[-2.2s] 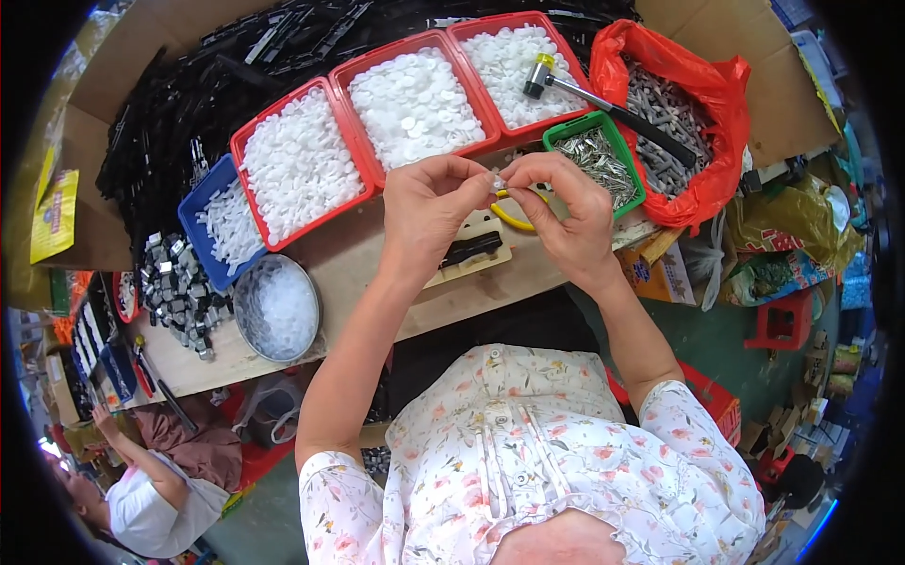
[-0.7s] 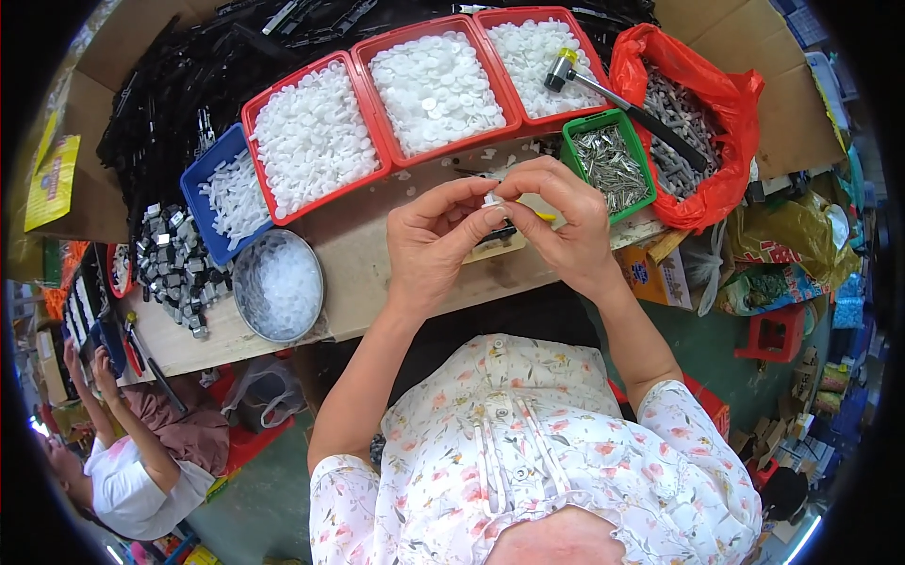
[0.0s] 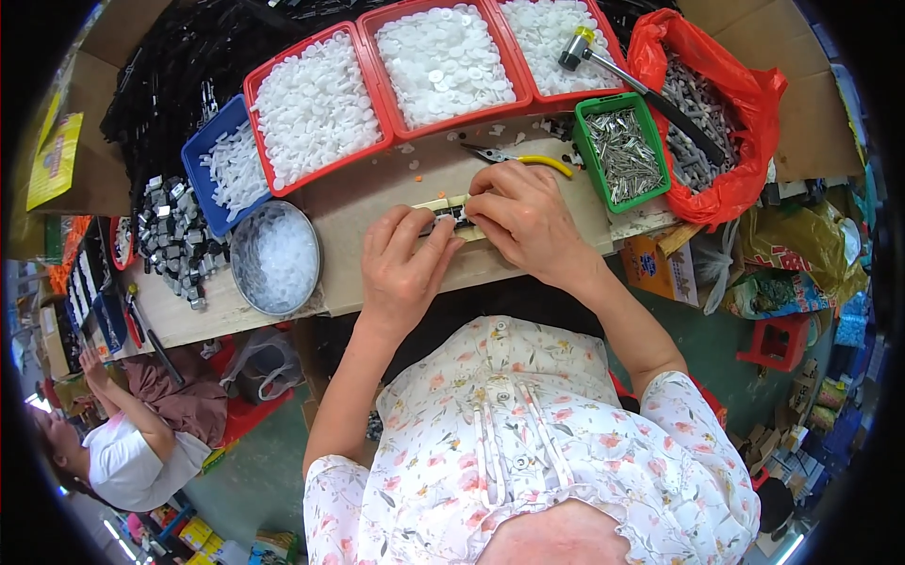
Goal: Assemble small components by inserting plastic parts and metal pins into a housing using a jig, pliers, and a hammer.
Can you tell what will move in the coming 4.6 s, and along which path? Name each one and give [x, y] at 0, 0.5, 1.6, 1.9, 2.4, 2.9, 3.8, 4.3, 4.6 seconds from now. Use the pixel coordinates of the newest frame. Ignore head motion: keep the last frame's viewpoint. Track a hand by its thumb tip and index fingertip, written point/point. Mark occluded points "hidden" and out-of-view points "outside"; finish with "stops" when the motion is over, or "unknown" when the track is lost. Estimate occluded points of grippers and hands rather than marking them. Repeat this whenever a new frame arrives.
gray cylinder with white tip: hidden hidden hidden hidden hidden hidden hidden [547, 202] [545, 221]
left hand: [452, 244]/[447, 224] [461, 251]/[462, 229] [437, 253]/[436, 225] [350, 248]/[337, 226] [195, 221]/[189, 201] [187, 208]/[179, 187] [261, 155]/[256, 145] [226, 141]/[226, 135] [222, 154]/[222, 130]
right hand: [479, 220]/[477, 211] [475, 225]/[474, 214] [709, 178]/[710, 166] [712, 172]/[713, 160] [715, 169]/[714, 157] [717, 167]/[719, 157] [700, 159]/[705, 131] [588, 189]/[578, 165] [557, 214]/[548, 187]

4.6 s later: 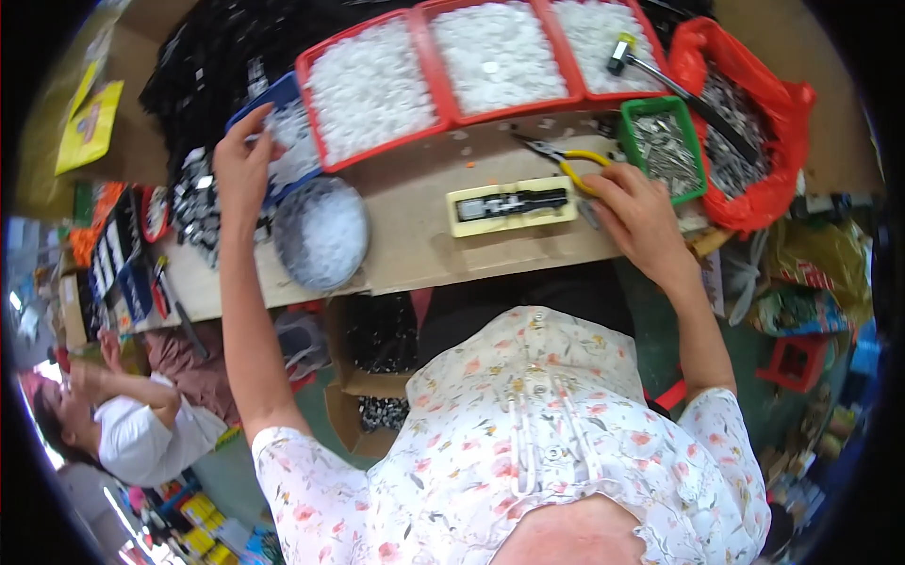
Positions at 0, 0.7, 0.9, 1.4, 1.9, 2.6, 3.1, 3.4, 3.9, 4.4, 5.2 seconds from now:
gray cylinder with white tip: [588, 215] hidden hidden hidden hidden [562, 192] [550, 201] [549, 204] [547, 198] [530, 201] [546, 204]
white plastic stem: hidden hidden hidden [304, 195] [320, 198] [464, 190] [465, 195] [489, 196] [506, 199] [497, 199] [511, 204]
left hand: [268, 129]/[269, 107] [281, 145]/[276, 118] [271, 133]/[272, 107] [301, 201]/[297, 193] [319, 206]/[317, 199] [456, 202]/[452, 186] [459, 207]/[456, 190] [476, 206]/[472, 189] [493, 216]/[503, 189] [490, 206]/[487, 198] [502, 212]/[499, 193]
right hand: [600, 209]/[593, 182] [605, 201]/[608, 191] [609, 203]/[613, 193] [608, 198]/[612, 187] [591, 194]/[597, 178] [556, 204]/[558, 183] [548, 211]/[557, 186] [550, 215]/[560, 192] [555, 206]/[560, 189] [546, 229]/[541, 186] [569, 217]/[565, 189]

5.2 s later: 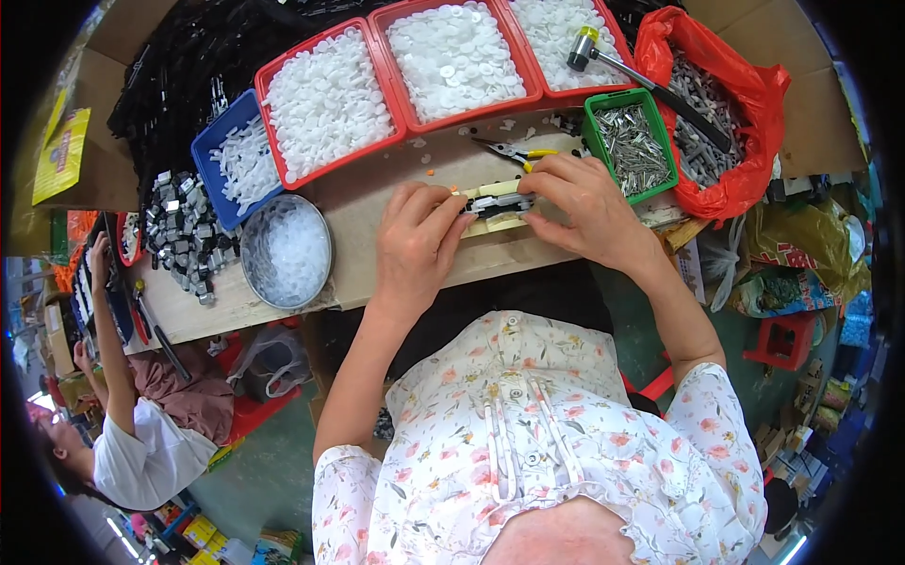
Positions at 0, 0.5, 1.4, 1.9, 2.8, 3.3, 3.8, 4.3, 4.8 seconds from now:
black plastic housing cover: hidden hidden hidden hidden hidden [439, 152] [507, 179] [493, 266] [488, 262]
left hand: [466, 219]/[461, 200] [481, 214]/[481, 201] [482, 215]/[483, 202] [483, 219]/[483, 206] [420, 196]/[401, 156] [399, 160]/[393, 128] [452, 221]/[424, 173] [463, 228]/[444, 187] [459, 233]/[460, 199]
right hand: [535, 219]/[529, 190] [527, 222]/[522, 194] [528, 221]/[523, 197] [531, 202]/[515, 181] outside [459, 168]/[433, 131] [521, 200]/[518, 161] [509, 277]/[499, 246] [503, 273]/[491, 241]

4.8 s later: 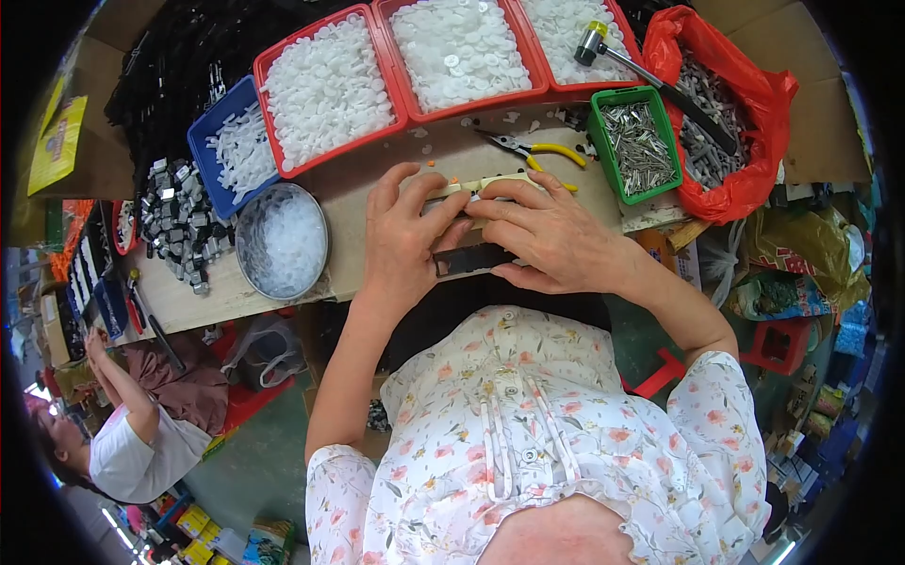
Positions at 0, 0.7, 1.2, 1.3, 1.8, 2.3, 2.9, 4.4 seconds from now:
black plastic housing cover: [488, 256] [539, 230] [518, 249] [513, 240] [495, 229] [534, 240] [521, 237] [473, 203]
left hand: [458, 226]/[461, 191] [465, 218]/[464, 184] [448, 230]/[448, 202] [450, 244]/[452, 223] [457, 246]/[458, 239] [461, 239]/[467, 218] [458, 240]/[468, 215] [407, 235]/[404, 214]
right hand: [503, 267]/[492, 235] [549, 247]/[548, 216] [537, 259]/[530, 231] [531, 252]/[525, 221] [514, 246]/[500, 213] [545, 252]/[537, 222] [502, 221]/[493, 199] [508, 219]/[498, 186]

